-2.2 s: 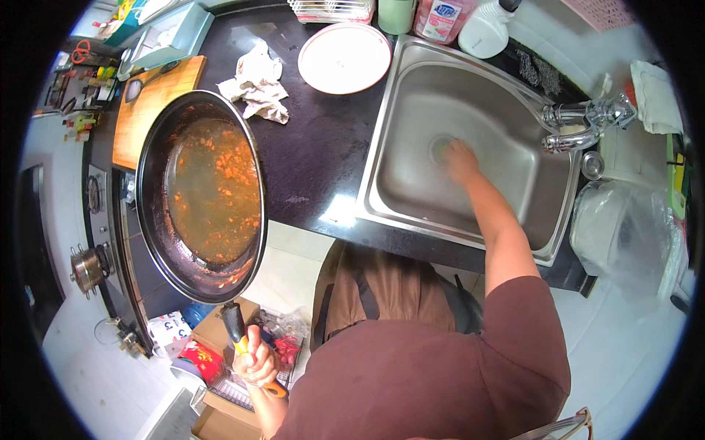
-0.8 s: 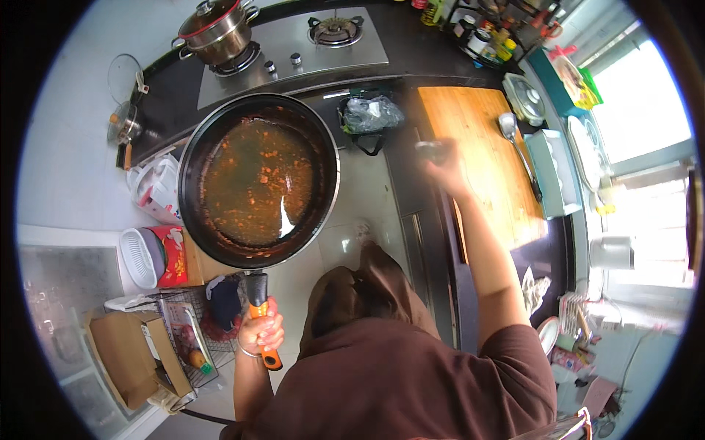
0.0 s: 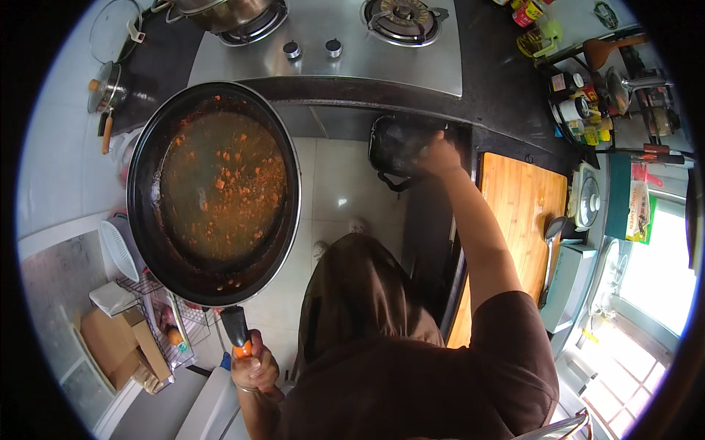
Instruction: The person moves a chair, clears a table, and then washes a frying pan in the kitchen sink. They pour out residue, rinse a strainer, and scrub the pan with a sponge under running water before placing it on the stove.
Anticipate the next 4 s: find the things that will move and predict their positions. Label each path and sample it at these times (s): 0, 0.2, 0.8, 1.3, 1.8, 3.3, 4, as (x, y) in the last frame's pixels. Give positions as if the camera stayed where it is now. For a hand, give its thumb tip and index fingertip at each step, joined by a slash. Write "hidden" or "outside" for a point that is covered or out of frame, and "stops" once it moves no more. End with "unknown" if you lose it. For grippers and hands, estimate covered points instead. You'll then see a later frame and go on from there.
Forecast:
black frying pan with orange handle: (215, 196) (217, 190) (231, 183) (263, 200) (362, 320) outside (419, 435)
metal sink strainer cup: (427, 147) (436, 141) (437, 141) (469, 201) (455, 388) outside (400, 412)
left hand: (254, 363)/(252, 354) (253, 357)/(251, 349) (260, 356)/(257, 347) (265, 354)/(263, 346) (263, 379)/(263, 370) (275, 434)/(280, 425) outside/(263, 431)
right hand: (419, 162)/(438, 136) (421, 152)/(444, 129) (430, 151)/(449, 134) (456, 218)/(497, 190) (435, 384)/(481, 391) outside (387, 408)/(403, 419)

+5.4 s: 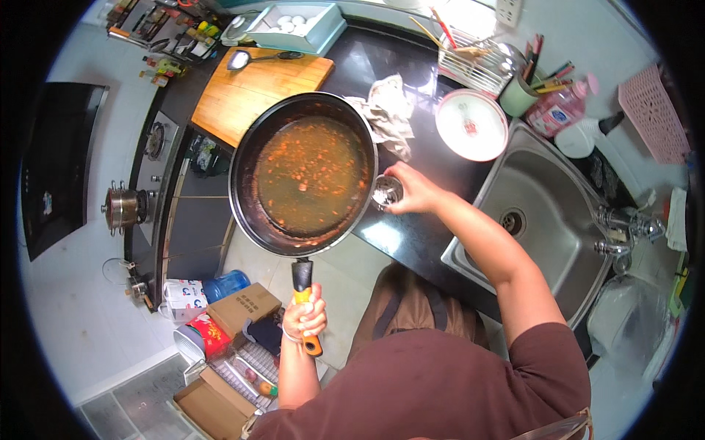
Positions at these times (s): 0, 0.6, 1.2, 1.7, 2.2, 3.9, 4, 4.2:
black frying pan with orange handle: (303, 176) (338, 160) (353, 144) (351, 125) stops
metal sink strainer cup: (386, 192) (434, 91) (459, 169) (397, 246) (351, 295) (150, 253) (148, 249) (141, 233)
left hand: (308, 305)/(310, 301) (334, 277)/(333, 275) (348, 244)/(359, 242) (343, 246)/(381, 218) (306, 312)/(335, 254) (141, 267)/(146, 242) (139, 263)/(145, 238) (131, 248)/(137, 223)
right hand: (393, 208)/(389, 174) (424, 105)/(448, 78) (451, 192)/(481, 149) (398, 274)/(423, 221) (348, 359)/(346, 311) (140, 247)/(131, 242) (137, 242)/(128, 235) (135, 226)/(131, 212)

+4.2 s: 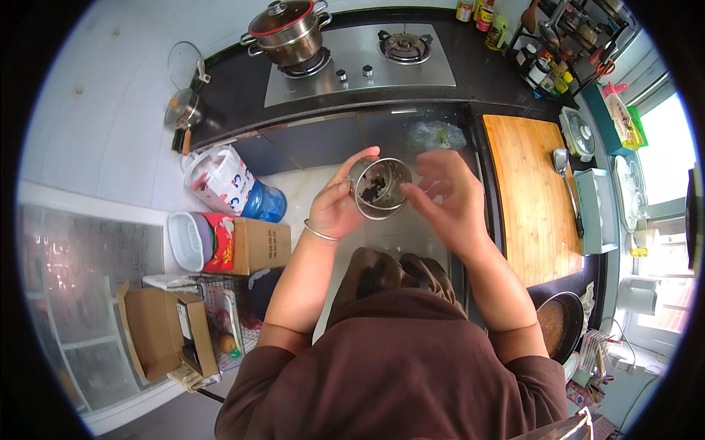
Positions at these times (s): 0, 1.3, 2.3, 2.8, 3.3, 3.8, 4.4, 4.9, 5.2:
metal sink strainer cup: (381, 187) (423, 78) (412, 84) (412, 88) (420, 89) (417, 84) (404, 86) (410, 81) (417, 81)
left hand: (345, 185)/(374, 150) (409, 61)/(422, 68) (394, 71)/(408, 75) (397, 71)/(416, 77) (407, 70)/(423, 78) (404, 67)/(415, 77) (388, 65)/(412, 75) (396, 60)/(419, 69) (403, 61)/(424, 67)
right hand: (406, 190)/(423, 162) (460, 84)/(461, 78) (450, 103)/(457, 105) (435, 77)/(442, 70) (419, 79)/(427, 75) (436, 81)/(440, 80) (454, 102)/(458, 101) (438, 93)/(435, 78) (431, 86)/(432, 76)

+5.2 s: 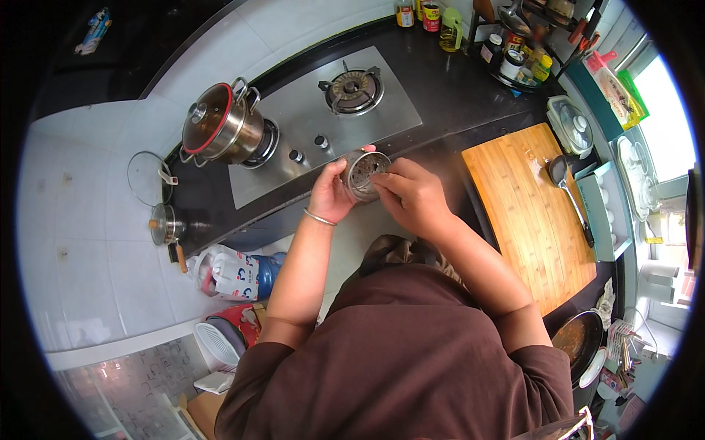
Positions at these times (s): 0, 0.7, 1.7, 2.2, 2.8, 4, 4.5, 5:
metal sink strainer cup: (367, 176) (363, 171) (390, 177) (415, 143) (412, 142) (441, 152) (420, 169) (462, 159)
left hand: (342, 160)/(371, 149) (329, 159)/(360, 152) (406, 189)/(383, 152) (342, 230)/(331, 220) (335, 239)/(331, 231) (365, 203)/(363, 193) (406, 158)/(402, 151) (399, 166)/(396, 156)
right hand: (383, 190)/(380, 179) (407, 148)/(414, 148) (398, 196)/(396, 156) (409, 154)/(422, 125) (408, 157)/(409, 128) (462, 135)/(418, 137) (441, 152)/(414, 151) (487, 147)/(450, 140)

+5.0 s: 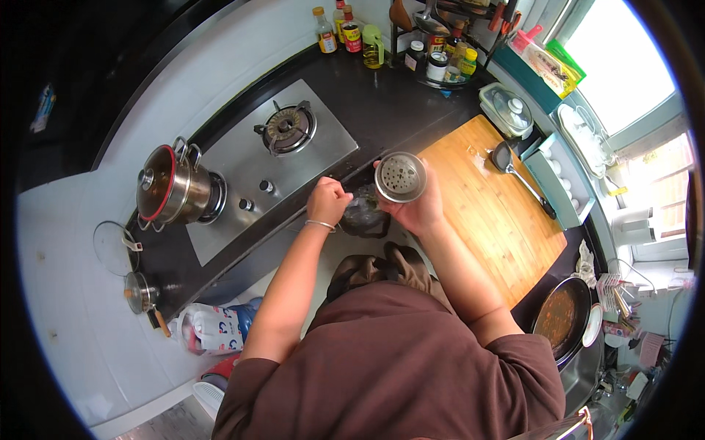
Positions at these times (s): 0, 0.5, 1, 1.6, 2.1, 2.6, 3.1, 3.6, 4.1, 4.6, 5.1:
metal sink strainer cup: (401, 177) (403, 184) (397, 191) (392, 191) (389, 194) (381, 194) (409, 183) (436, 196) (463, 225) (441, 240) (444, 271)
left hand: (346, 195)/(342, 185) (409, 221)/(409, 191) (404, 222)/(401, 190) (394, 227)/(390, 191) (392, 227)/(387, 196) (393, 230)/(388, 202) (351, 204)/(344, 206) (356, 216)/(356, 195) (367, 195)/(349, 168) (362, 221)/(368, 210) (392, 174)/(402, 146)
right hand: (424, 160)/(386, 162) (426, 167)/(393, 167) (417, 173)/(387, 176) (416, 170)/(389, 177) (412, 173)/(387, 178) (401, 177)/(380, 186) (431, 168)/(406, 169) (457, 184)/(437, 186) (485, 215)/(465, 213) (463, 233)/(446, 227) (467, 271)/(451, 261)

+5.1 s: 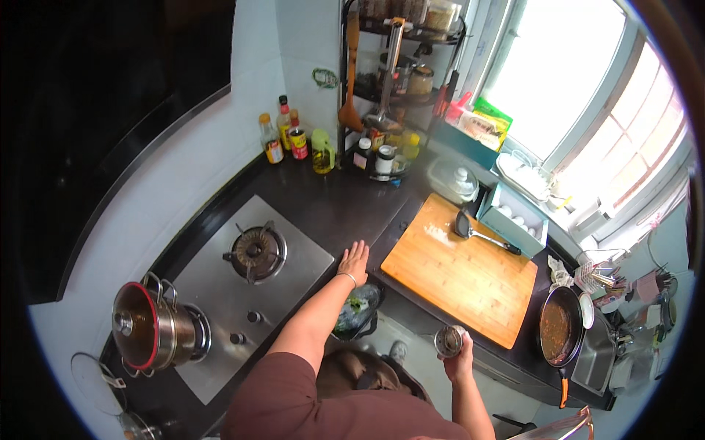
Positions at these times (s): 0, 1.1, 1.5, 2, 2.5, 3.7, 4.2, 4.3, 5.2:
metal sink strainer cup: (449, 342) (463, 366) (473, 382) (521, 430) (583, 419) (598, 344) stops
left hand: (365, 273)/(366, 245) (356, 298)/(356, 280) (357, 315)/(360, 308) (491, 429)/(507, 406) (579, 425)/(605, 409) (595, 353)/(600, 337) (595, 352)/(599, 335) (597, 352)/(599, 336) (594, 339)/(595, 341)
right hand: (469, 333)/(452, 331) (480, 360)/(466, 356) (489, 378)/(477, 371) (534, 430)/(526, 422) (587, 410)/(587, 402) (637, 316)/(637, 318) (599, 349)/(595, 349) (599, 346)/(593, 346) (599, 345)/(599, 339)

